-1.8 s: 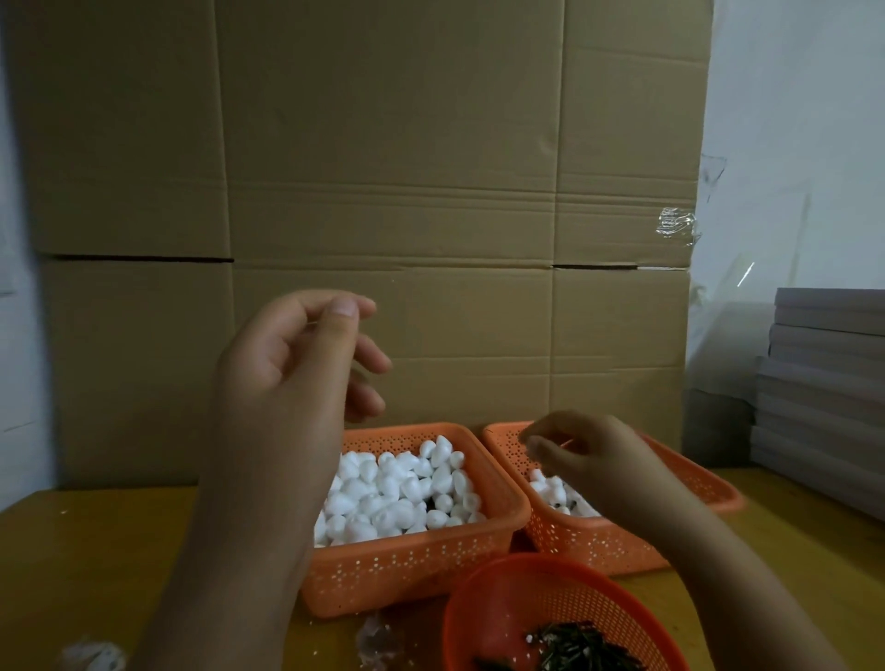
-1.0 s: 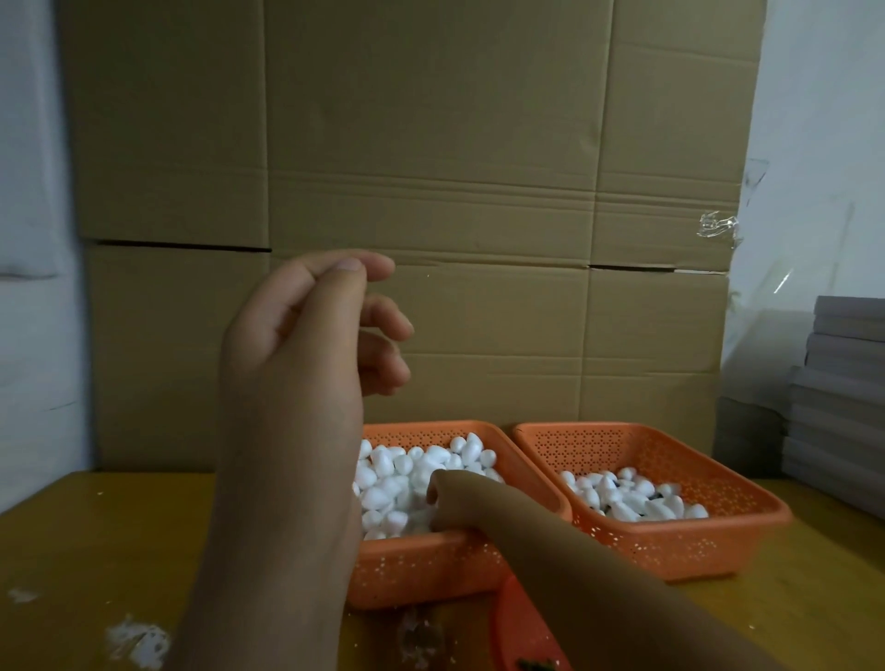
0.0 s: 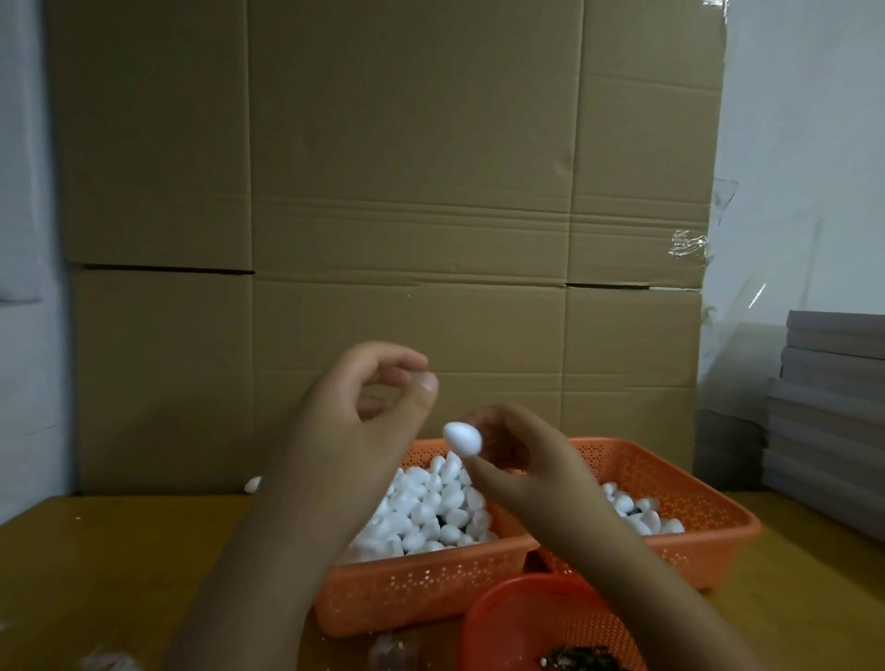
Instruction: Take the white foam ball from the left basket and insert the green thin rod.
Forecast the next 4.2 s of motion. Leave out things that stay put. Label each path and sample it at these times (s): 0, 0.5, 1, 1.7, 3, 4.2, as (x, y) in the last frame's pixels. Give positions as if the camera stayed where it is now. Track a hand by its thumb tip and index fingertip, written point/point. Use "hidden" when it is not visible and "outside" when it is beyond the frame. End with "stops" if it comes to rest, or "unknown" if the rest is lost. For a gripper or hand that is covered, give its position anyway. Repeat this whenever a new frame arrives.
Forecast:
white egg-shaped foam ball: (462, 439) (503, 444) hidden hidden hidden hidden
left hand: (433, 374)/(439, 358) (520, 430)/(515, 422) unknown
right hand: (457, 453)/(461, 437) (507, 471)/(499, 440) unknown

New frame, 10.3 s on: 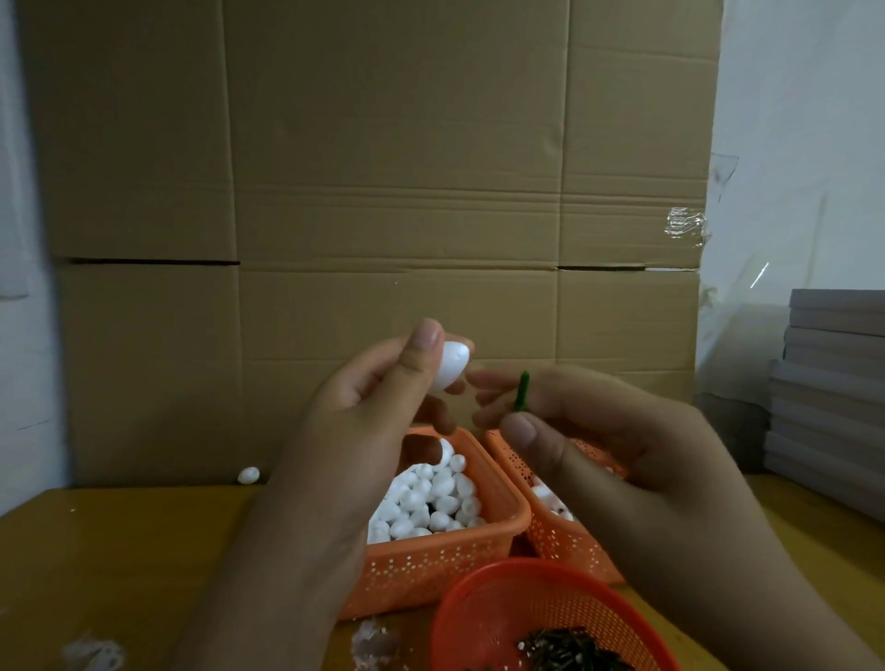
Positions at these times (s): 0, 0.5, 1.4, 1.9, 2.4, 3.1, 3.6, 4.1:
white egg-shaped foam ball: (448, 364) (474, 382) (471, 406) (472, 396) (453, 372) (476, 383) (491, 387) (506, 361)
thin green rod: (521, 393) (565, 353) (514, 415) (511, 425) (514, 384) (499, 393) (505, 395) (543, 368)
left hand: (449, 314)/(468, 340) (457, 340)/(514, 369) (509, 404)/(522, 413) (508, 394)/(533, 412) (435, 328)/(484, 356) (463, 346)/(502, 370) (480, 357)/(514, 367) (471, 321)/(511, 346)
right hand: (459, 415)/(437, 398) (512, 384)/(485, 389) (504, 452)/(504, 492) (528, 411)/(501, 389) (548, 395)/(540, 393) (528, 399)/(524, 413) (520, 400)/(526, 423) (560, 375)/(557, 394)

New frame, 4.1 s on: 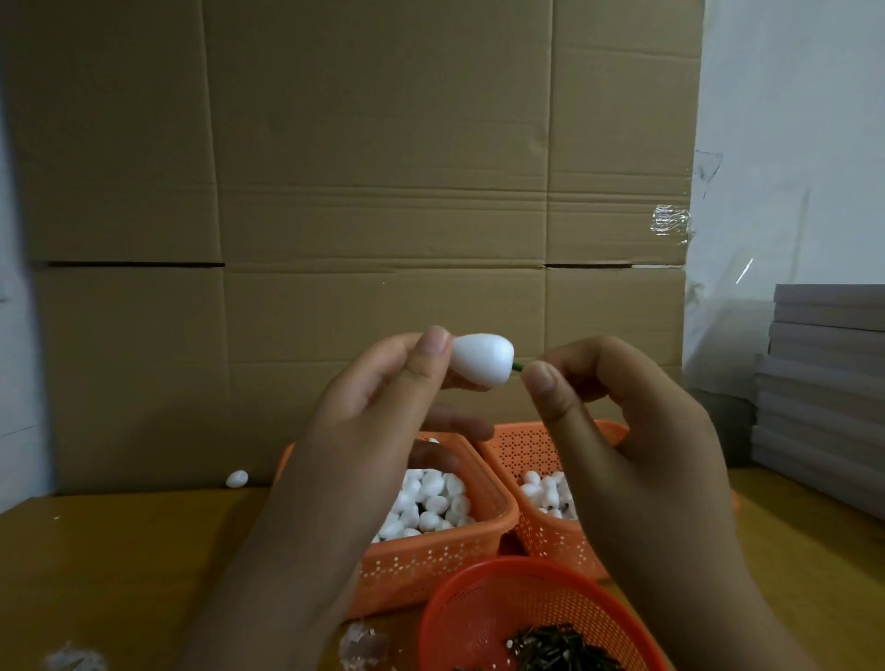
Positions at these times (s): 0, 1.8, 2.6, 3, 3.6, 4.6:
white egg-shaped foam ball: (481, 360) hidden hidden hidden (504, 374) (500, 396)
thin green rod: (519, 367) hidden hidden hidden (470, 378) (467, 395)

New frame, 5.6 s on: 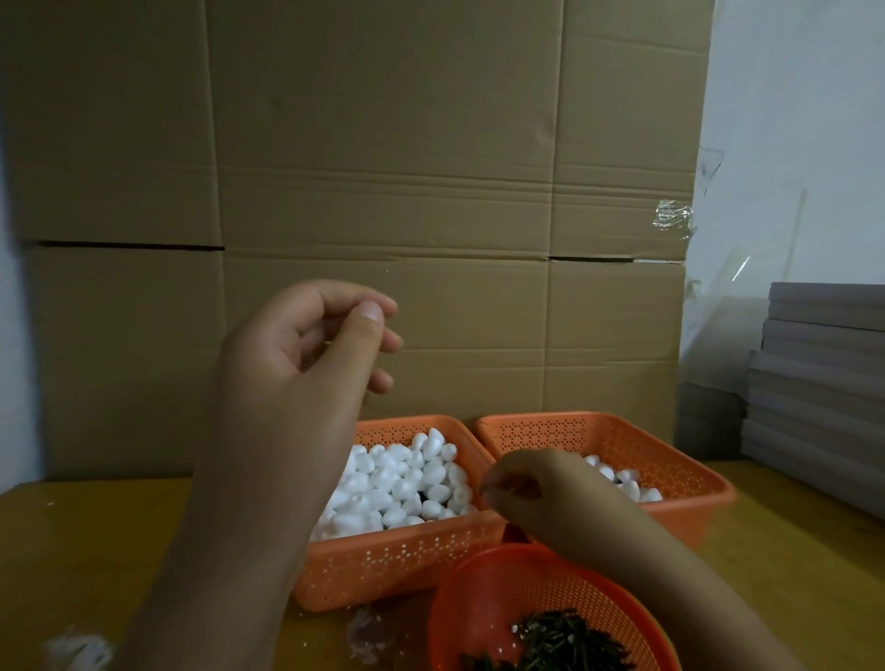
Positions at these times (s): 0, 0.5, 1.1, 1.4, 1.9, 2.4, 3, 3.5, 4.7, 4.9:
white egg-shaped foam ball: hidden hidden (420, 353) (486, 397) (430, 345) (445, 361) (456, 360) (478, 379) (516, 372) (518, 374)
thin green rod: hidden hidden hidden hidden hidden hidden (505, 416) (521, 395) (549, 379) (562, 377)
left hand: (374, 303)/(404, 306) (281, 267)/(324, 269) (376, 312)/(384, 296) (524, 416)/(539, 360) (436, 337)/(457, 317) (471, 346)/(472, 333) (461, 365)/(471, 333) (490, 382)/(497, 357) (521, 360)/(508, 341) (524, 417)/(534, 350)
right hand: (485, 488)/(472, 495) (444, 486)/(443, 448) (414, 353)/(402, 366) (502, 382)/(455, 425) unknown

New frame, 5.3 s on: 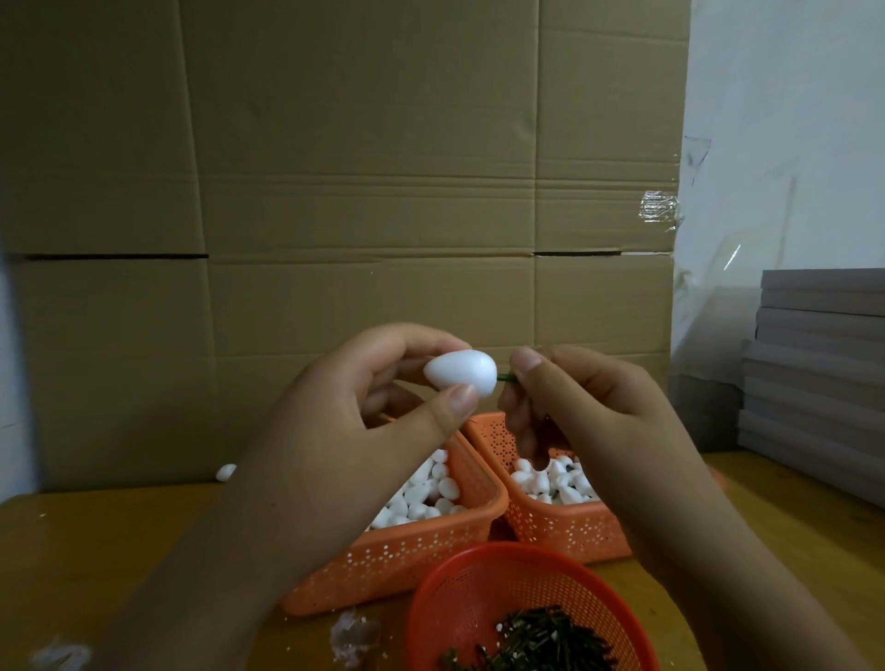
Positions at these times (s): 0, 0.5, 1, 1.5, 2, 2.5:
white egg-shaped foam ball: (462, 372) (451, 378) (430, 366) (428, 357) (414, 350) (430, 354)
thin green rod: (507, 378) (502, 373) (497, 368) (490, 361) (499, 375) (463, 452)
left hand: (476, 401)/(487, 350) (483, 402)/(486, 350) (456, 346)/(458, 355) (413, 332)/(460, 344) (393, 335)/(448, 309) (426, 364)/(455, 298)
right hand: (512, 355)/(503, 417) (500, 385)/(480, 390) (520, 371)/(513, 382) (521, 364)/(492, 371) (515, 372)/(509, 387) (473, 421)/(484, 452)

